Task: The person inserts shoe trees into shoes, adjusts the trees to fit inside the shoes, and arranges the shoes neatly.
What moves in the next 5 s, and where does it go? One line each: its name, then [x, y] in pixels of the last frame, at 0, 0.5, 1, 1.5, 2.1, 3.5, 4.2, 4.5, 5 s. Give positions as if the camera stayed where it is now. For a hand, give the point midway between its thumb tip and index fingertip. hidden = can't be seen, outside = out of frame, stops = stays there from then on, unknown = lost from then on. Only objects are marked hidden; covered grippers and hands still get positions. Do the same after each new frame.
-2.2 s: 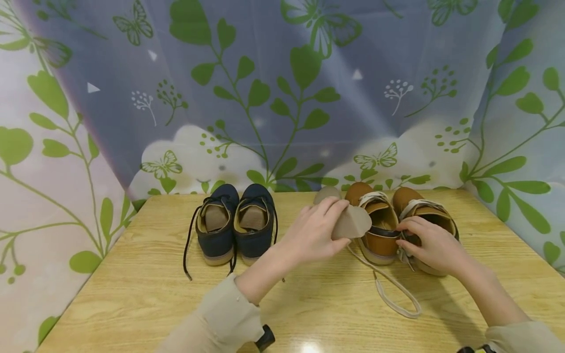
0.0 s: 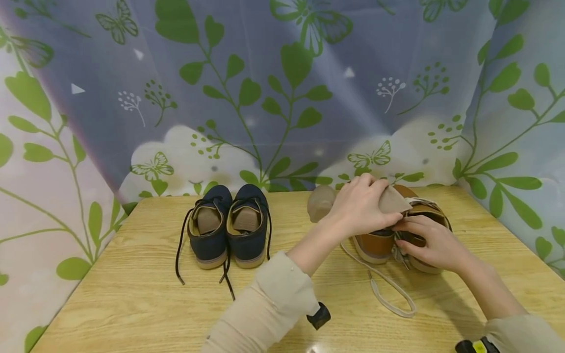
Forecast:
beige cardboard shoe tree: [388, 200] [390, 198] [387, 200] [387, 205] [387, 209] [382, 210] stops
left hand: [389, 196] [392, 196] [386, 198] [386, 202] [386, 205] [379, 207] stops

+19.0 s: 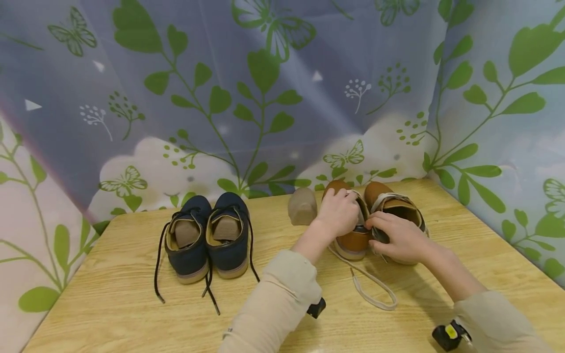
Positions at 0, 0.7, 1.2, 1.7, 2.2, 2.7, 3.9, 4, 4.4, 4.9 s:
left hand: [351, 213] [353, 210] [355, 212] [356, 211] [356, 213] [355, 213] [306, 210] [308, 211] [312, 214] [307, 215]
right hand: [362, 232] [363, 232] [362, 232] [362, 232] [362, 232] [362, 231] [397, 237] stops

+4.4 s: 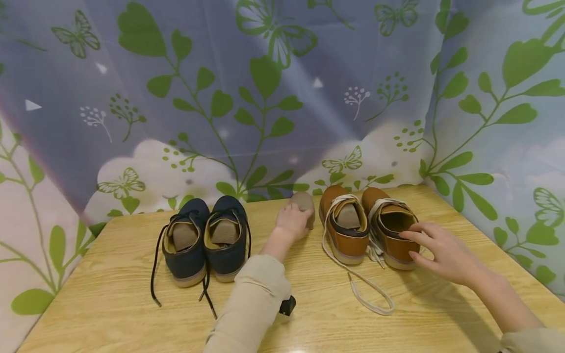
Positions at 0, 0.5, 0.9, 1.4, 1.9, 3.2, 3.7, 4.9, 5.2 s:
beige cardboard shoe tree: [303, 209] [301, 209] [299, 209] [298, 208] [289, 210] [287, 209] [285, 209] [295, 209] [299, 210]
left hand: [310, 218] [305, 219] [307, 218] [306, 221] [305, 218] [303, 217] [301, 218] [304, 208] [307, 207]

